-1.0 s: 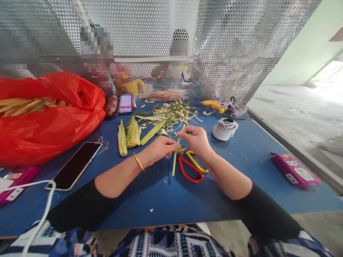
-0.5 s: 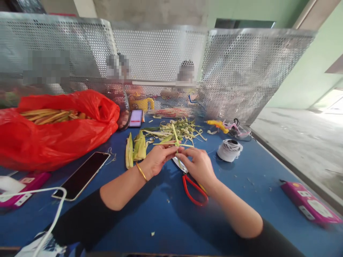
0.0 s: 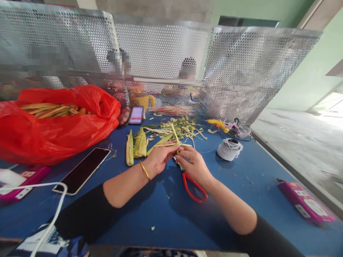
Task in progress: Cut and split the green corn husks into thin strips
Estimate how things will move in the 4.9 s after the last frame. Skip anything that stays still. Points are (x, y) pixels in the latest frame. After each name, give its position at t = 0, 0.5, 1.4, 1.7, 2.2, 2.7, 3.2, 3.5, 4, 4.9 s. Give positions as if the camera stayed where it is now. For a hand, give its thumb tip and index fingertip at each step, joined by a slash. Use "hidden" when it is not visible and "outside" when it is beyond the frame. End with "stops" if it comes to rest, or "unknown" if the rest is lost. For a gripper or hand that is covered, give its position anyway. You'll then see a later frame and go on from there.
bunch of thin green corn husk strips: (178, 145) (177, 146) (181, 154) (181, 163) (179, 162) (180, 156) (177, 146) stops
left hand: (182, 146)/(179, 144) (185, 149)/(179, 153) (186, 157)/(182, 163) (187, 162)/(180, 170) (189, 162)/(177, 169) (187, 152)/(182, 158) (181, 145)/(181, 145) (180, 151)/(184, 144) (173, 148)/(181, 146) (179, 143)/(182, 145)
right hand: (176, 156)/(177, 166) (180, 153)/(180, 163) (184, 144)/(186, 151) (183, 147)/(183, 152) (183, 146)/(186, 153) (184, 144)/(188, 152) (177, 153)/(178, 160) (178, 149)/(180, 153) (178, 150)/(182, 154) (181, 147)/(180, 147)

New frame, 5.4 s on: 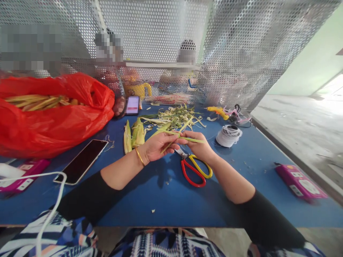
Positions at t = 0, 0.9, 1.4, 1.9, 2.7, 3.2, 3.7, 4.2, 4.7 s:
bunch of thin green corn husk strips: (178, 136) (177, 135) (177, 138) (176, 139) (176, 145) (178, 148) (181, 153) (182, 153) (176, 135)
left hand: (180, 137)/(181, 135) (176, 131)/(182, 133) (181, 133)/(181, 136) (182, 137)/(181, 140) (183, 138)/(184, 146) (188, 147)/(183, 150) (188, 152)/(186, 156) (190, 152)/(186, 157) (180, 137)/(182, 133)
right hand: (179, 138)/(182, 144) (180, 138)/(183, 146) (177, 138)/(184, 146) (178, 140)/(176, 139) (191, 126)/(196, 122) (179, 133)/(182, 141) (178, 137)/(178, 142) (181, 136)/(180, 141) (173, 146)/(174, 154)

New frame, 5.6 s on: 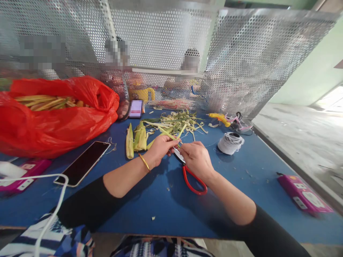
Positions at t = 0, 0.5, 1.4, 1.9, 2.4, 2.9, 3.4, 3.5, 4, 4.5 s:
bunch of thin green corn husk strips: (177, 139) (185, 162) (179, 145) (177, 141) (182, 143) (176, 138) (181, 144) stops
left hand: (185, 141)/(179, 144) (189, 161)/(184, 171) (183, 142)/(184, 143) (184, 143)/(181, 143) (187, 147)/(188, 145) (177, 139)/(174, 138) (184, 149)/(182, 149) (185, 151)/(182, 150) (183, 146)/(181, 145) (182, 148)/(184, 148)
right hand: (178, 149)/(181, 158) (179, 146)/(181, 150) (184, 144)/(182, 148) (178, 150)/(172, 152) (186, 143)/(186, 146) (187, 143)/(182, 137) (186, 141)/(186, 147) (187, 142)/(188, 149) (186, 144)/(187, 145) (185, 139)/(185, 142)

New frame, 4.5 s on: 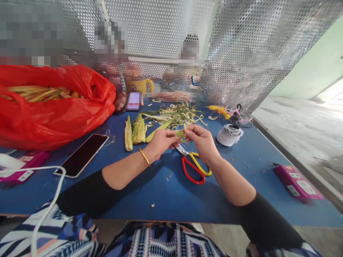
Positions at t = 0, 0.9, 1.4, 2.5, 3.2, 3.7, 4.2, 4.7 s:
bunch of thin green corn husk strips: (180, 135) (180, 137) (181, 143) (187, 153) (177, 134) stops
left hand: (181, 140)/(183, 139) (179, 141)/(181, 142) (180, 150)/(181, 149) (194, 157)/(187, 161) (185, 129)/(181, 137) (185, 129)/(180, 128) (181, 127)/(179, 132) (185, 132)/(179, 136)
right hand: (184, 130)/(184, 133) (184, 139)/(184, 141) (180, 138)/(182, 143) (182, 134)/(182, 139) (172, 138)/(174, 148) (178, 141)/(176, 148) (183, 129)/(187, 136) (180, 134)/(186, 144)

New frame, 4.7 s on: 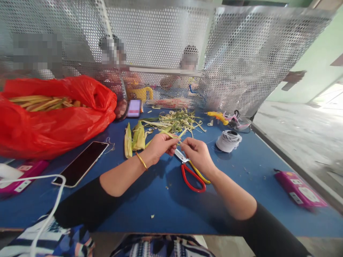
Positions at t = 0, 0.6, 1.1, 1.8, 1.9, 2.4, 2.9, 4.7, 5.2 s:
bunch of thin green corn husk strips: (178, 139) (182, 148) (180, 153) (180, 143) (179, 136) (178, 137) (177, 139) (182, 153) (178, 137)
left hand: (184, 139)/(178, 143) (189, 146)/(182, 152) (192, 154)/(185, 161) (186, 140)/(184, 146) (183, 139)/(182, 136) (183, 140)/(180, 139) (179, 139)/(179, 139) (188, 157)/(183, 157) (184, 138)/(183, 138)
right hand: (179, 141)/(185, 152) (182, 137)/(185, 144) (182, 140)/(182, 143) (195, 132)/(193, 137) (189, 134)/(189, 144) (175, 147)/(176, 156) (180, 140)/(182, 146) (181, 142)/(184, 149) (187, 137)/(187, 147)

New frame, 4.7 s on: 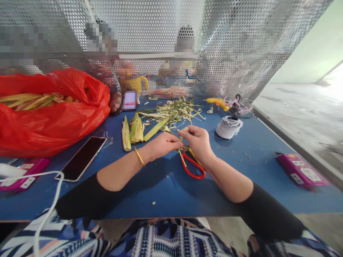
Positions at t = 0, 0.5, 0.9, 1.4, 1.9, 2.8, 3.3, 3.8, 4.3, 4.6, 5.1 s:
bunch of thin green corn husk strips: (180, 142) (175, 126) (174, 126) (173, 126) (173, 128) (174, 129) (172, 127) (176, 134) (177, 133) (173, 128) (174, 128)
left hand: (186, 146)/(181, 146) (181, 127)/(180, 126) (179, 128)/(176, 126) (175, 125)/(176, 127) (177, 126)/(176, 131) (171, 124)/(177, 129) (176, 126)/(177, 129) (181, 127)/(178, 138) (181, 129)/(177, 138) (175, 123)/(175, 130) (179, 126)/(175, 132)
right hand: (178, 131)/(182, 138) (184, 125)/(185, 136) (172, 138)/(174, 147) (179, 128)/(179, 132) (183, 121)/(182, 134) (179, 127)/(181, 134) (186, 119)/(187, 136) (180, 125)/(183, 130) (183, 121)/(186, 132) (177, 126)/(181, 134) (178, 133)/(180, 138)

